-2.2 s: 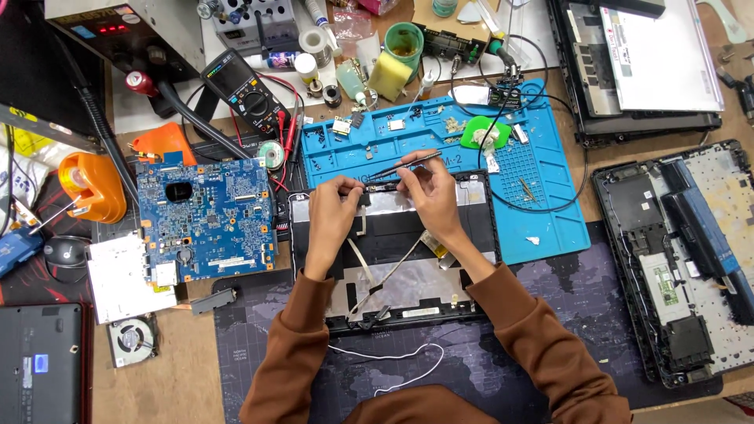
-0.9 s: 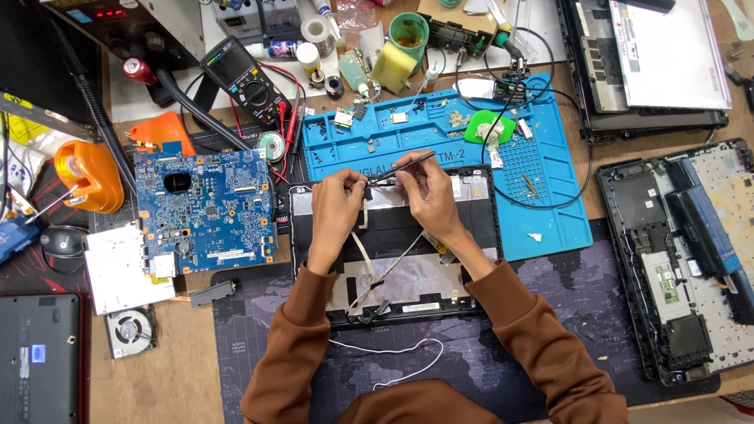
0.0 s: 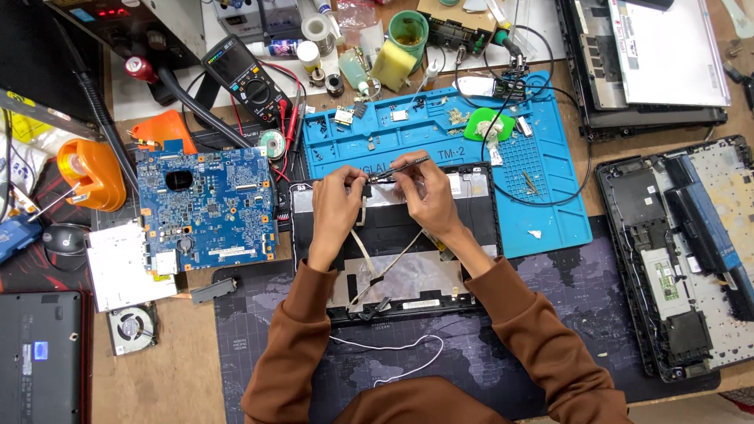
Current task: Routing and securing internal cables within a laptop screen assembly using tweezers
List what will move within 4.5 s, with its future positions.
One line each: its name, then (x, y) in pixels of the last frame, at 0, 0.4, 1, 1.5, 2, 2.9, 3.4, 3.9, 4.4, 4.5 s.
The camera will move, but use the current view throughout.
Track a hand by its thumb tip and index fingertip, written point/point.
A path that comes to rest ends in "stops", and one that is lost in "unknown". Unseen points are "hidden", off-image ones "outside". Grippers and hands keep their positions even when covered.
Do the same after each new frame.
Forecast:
dark metal tweezers: (399, 167) (398, 169) (404, 165) (408, 161) (409, 161) (392, 167) (402, 157) (410, 157) stops
right hand: (397, 171)/(395, 168) (396, 173)/(394, 170) (400, 168)/(398, 166) (405, 164)/(404, 162) (406, 166)/(404, 163) (393, 170)/(384, 165) (401, 162)/(392, 158) (407, 161)/(400, 157) stops

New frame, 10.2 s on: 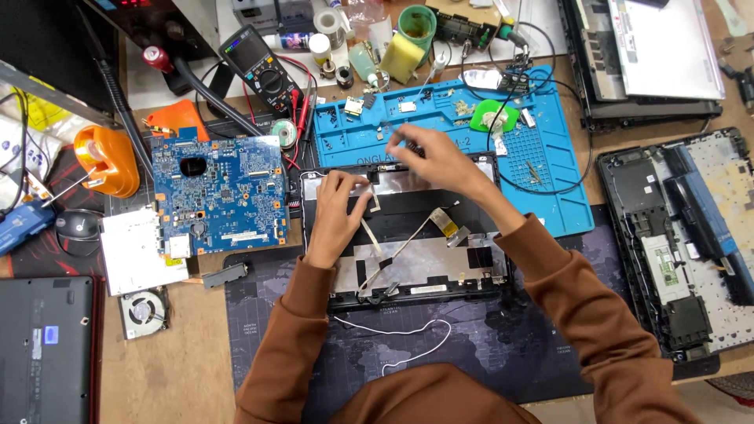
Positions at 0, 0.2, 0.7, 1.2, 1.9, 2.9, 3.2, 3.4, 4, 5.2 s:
dark metal tweezers: (408, 146) (387, 149) (381, 150) (385, 151) (388, 149) (383, 149) (384, 149) (385, 149) (383, 148) (412, 156)
left hand: (370, 195)/(368, 185) (370, 194)/(367, 186) (366, 194)/(361, 181) (369, 178)/(366, 182) (367, 179)/(364, 182) (374, 187)/(363, 185) (370, 192)/(363, 179) (373, 194)/(368, 181) (366, 194)/(378, 175) (336, 243)/(307, 219)
right hand: (392, 153)/(388, 149) (374, 167)/(373, 159) (371, 167)/(372, 163) (373, 167)/(375, 165) (378, 170)/(378, 160) (374, 172)/(377, 158) (374, 173)/(380, 160) (373, 174)/(379, 163) (373, 172)/(377, 162) (396, 174)/(409, 169)

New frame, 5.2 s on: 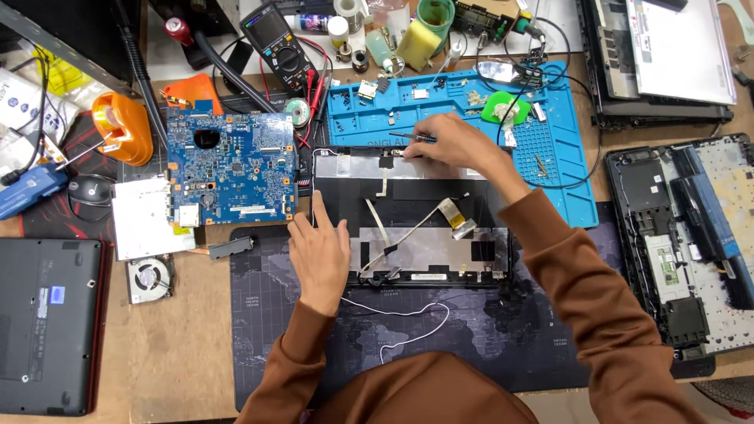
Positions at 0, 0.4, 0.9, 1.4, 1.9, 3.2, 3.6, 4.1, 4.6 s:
black laptop screen lid with foil lining: (411, 218) (429, 208) (409, 228) stops
dark metal tweezers: (422, 139) (458, 135) (487, 204) (492, 198) (472, 171) (454, 182) (447, 182) (441, 193) (433, 208)
display cable with yellow-taped connector: (390, 249) (390, 249) (390, 249) (390, 249) (392, 213) (397, 213) (396, 214) (394, 209) (388, 208)
left hand: (342, 222)/(315, 196) (343, 179)/(336, 146) (386, 128)/(415, 124) (401, 139)/(423, 130) (411, 182)/(412, 179) (419, 178)/(420, 176) (417, 179)/(418, 178) (412, 181)/(415, 179) (405, 182)/(415, 169)
right hand: (405, 156)/(418, 153) (440, 148)/(449, 139) (476, 209)/(480, 207) (472, 210)/(491, 217) (460, 173)/(459, 171) (441, 198)/(449, 187) (433, 196)/(435, 177) (434, 194)/(424, 176) (437, 210)/(422, 193)

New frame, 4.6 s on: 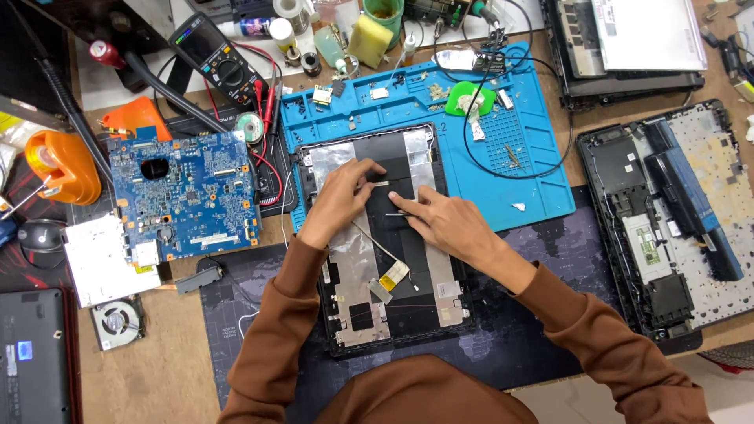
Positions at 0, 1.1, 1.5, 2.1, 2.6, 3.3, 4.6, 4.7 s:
dark metal tweezers: (405, 214) (395, 205) (386, 205) (374, 211) (387, 217) (380, 210) (338, 216) (337, 214)
display cable with yellow-taped connector: (355, 224) (335, 194) (332, 195) (336, 197) (334, 194) (334, 195) (325, 195) (325, 194)
left hand: (374, 189)/(383, 174) (336, 213)/(341, 183) (331, 207)/(322, 197) (325, 193)/(331, 187) (317, 192)/(323, 188) (318, 195)/(326, 191) (319, 197)/(319, 187) (319, 196)/(318, 187)
right hand: (410, 215)/(392, 199) (400, 206)/(391, 192) (387, 206)/(370, 184) (381, 212)/(361, 191) (387, 214)/(379, 194) (381, 210)/(366, 188) (335, 217)/(327, 193) (332, 216)/(324, 190)

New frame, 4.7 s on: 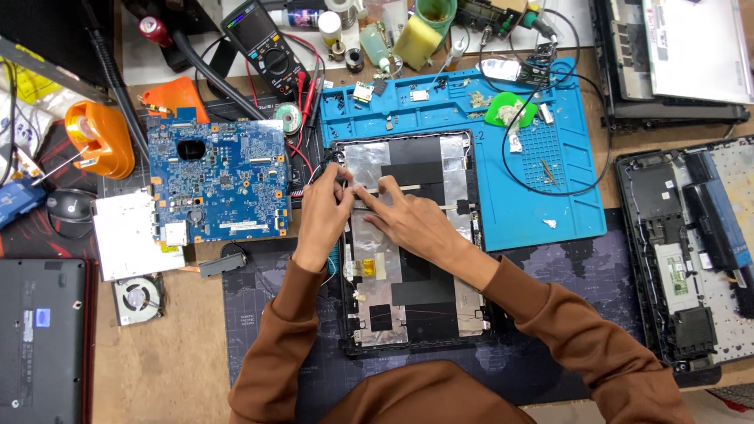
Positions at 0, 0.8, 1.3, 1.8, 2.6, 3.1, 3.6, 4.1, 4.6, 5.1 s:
black laptop screen lid with foil lining: (411, 241) (414, 243) (413, 242) (414, 242) (414, 242) (429, 223) (418, 232) (420, 230) (424, 235) (428, 234)
dark metal tweezers: (370, 212) (367, 220) (363, 212) (365, 207) (490, 192) (529, 235) (504, 309) (512, 255) (486, 139) (498, 140)
display cable with yellow-taped connector: (357, 191) (360, 194) (355, 194) (355, 193) (472, 184) (472, 184) (472, 184) (472, 184) (472, 184) (478, 180)
left hand: (350, 192)/(351, 183) (326, 190)/(332, 172) (334, 212)/(328, 187) (335, 206)/(332, 198) (343, 206)/(331, 189) (379, 160)/(385, 135) (435, 164)/(452, 150) (433, 173)/(449, 149) (427, 169)/(430, 165) (428, 166)/(431, 165)
right hand: (365, 213)/(359, 187) (377, 231)/(358, 197) (371, 219)/(353, 189) (375, 213)/(356, 190) (477, 199)/(487, 182) (508, 237)/(506, 252) (489, 312)/(474, 301) (508, 264)/(482, 255) (484, 141)/(479, 126) (488, 145)/(490, 134)

